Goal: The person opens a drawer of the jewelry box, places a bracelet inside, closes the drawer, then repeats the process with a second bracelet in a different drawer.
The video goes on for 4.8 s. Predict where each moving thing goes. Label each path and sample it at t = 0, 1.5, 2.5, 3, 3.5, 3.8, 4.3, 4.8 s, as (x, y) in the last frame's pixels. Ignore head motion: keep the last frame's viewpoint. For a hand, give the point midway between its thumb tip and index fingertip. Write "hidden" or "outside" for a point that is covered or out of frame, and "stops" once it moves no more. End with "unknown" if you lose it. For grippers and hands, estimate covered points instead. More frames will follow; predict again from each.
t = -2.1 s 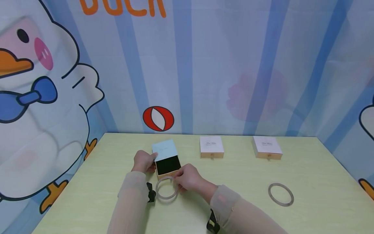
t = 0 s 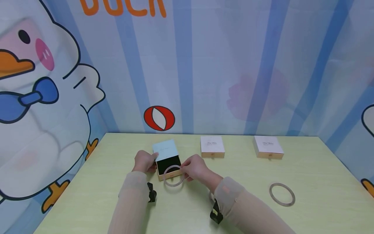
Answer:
gray bangle bracelet: (174, 175) (176, 168) (177, 163) (177, 161) (177, 160) (176, 162) (174, 164) (173, 164)
right hand: (181, 166) (182, 159) (184, 155) (183, 153) (182, 153) (182, 154) (181, 158) (179, 156)

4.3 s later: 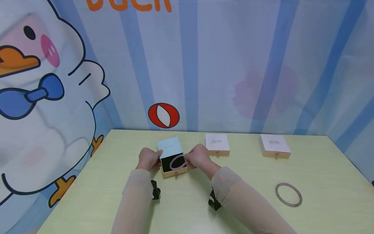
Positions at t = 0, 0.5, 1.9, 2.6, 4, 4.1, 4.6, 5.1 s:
right hand: (185, 156) (183, 154) (180, 154) (180, 154) (180, 156) (179, 156) (178, 157) (177, 158)

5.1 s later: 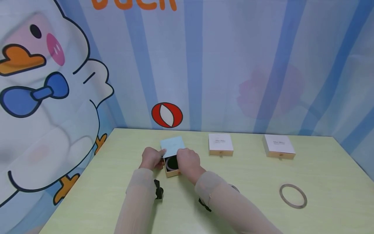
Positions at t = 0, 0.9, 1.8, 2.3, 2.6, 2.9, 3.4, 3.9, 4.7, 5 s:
right hand: (180, 158) (186, 159) (184, 168) (182, 172) (180, 172) (179, 171) (179, 171) (180, 171) (179, 169) (178, 168)

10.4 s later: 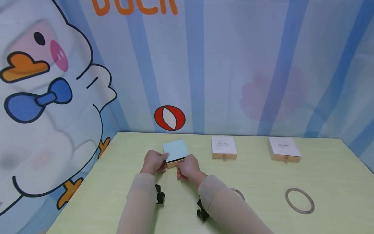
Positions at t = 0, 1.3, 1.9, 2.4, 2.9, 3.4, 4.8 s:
left hand: (169, 153) (169, 153) (168, 155) (168, 153) (166, 151) (169, 148) (192, 143)
right hand: (178, 164) (180, 161) (187, 152) (186, 154) (185, 156) (191, 152) (211, 151)

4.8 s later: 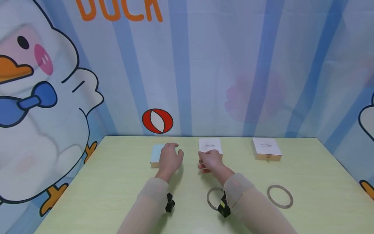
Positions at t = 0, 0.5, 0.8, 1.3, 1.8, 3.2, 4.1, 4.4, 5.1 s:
left hand: (180, 145) (188, 145) (194, 146) (198, 145) (200, 146) (201, 148) stops
right hand: (198, 152) (204, 152) (208, 154) (211, 156) (209, 158) (209, 160) stops

